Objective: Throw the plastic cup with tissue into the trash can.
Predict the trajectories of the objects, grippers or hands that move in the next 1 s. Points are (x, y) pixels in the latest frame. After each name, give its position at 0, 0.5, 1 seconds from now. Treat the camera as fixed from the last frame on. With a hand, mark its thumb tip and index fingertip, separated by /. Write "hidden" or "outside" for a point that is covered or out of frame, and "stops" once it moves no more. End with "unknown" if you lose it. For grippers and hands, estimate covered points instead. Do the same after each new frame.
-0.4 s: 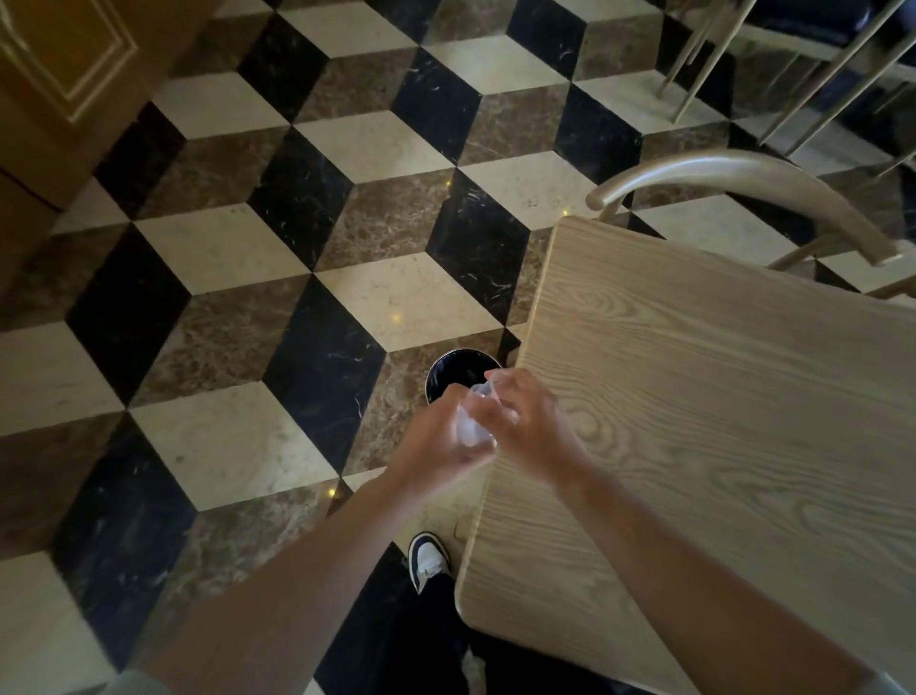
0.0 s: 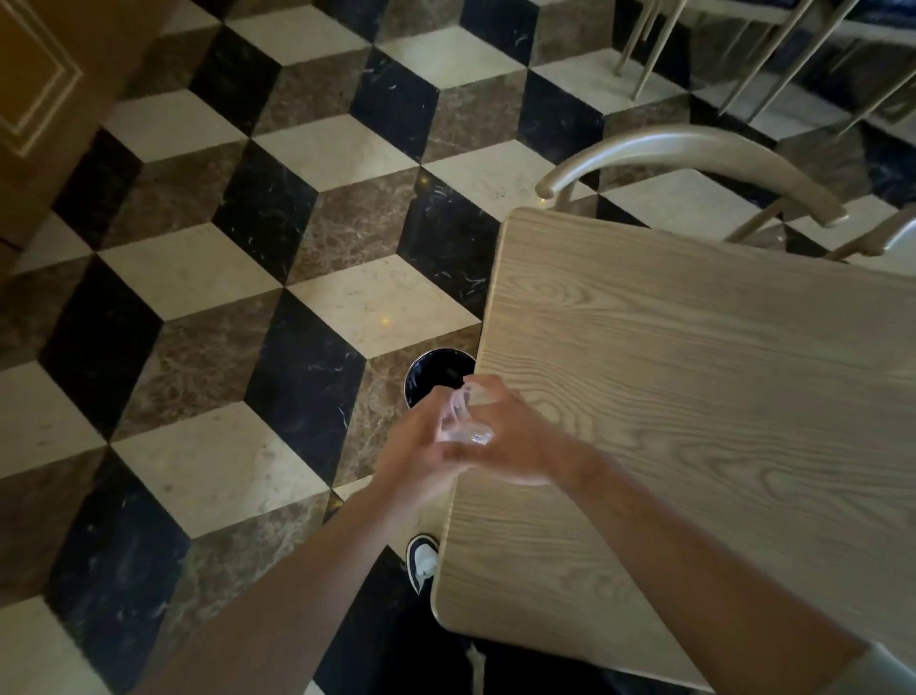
clear plastic cup with tissue: (462, 417) (426, 409) (386, 370)
left hand: (485, 440)/(468, 417) (448, 433)/(428, 399) (294, 401)/(289, 343)
right hand: (432, 448)/(443, 422) (396, 431)/(412, 407) (374, 379)/(425, 321)

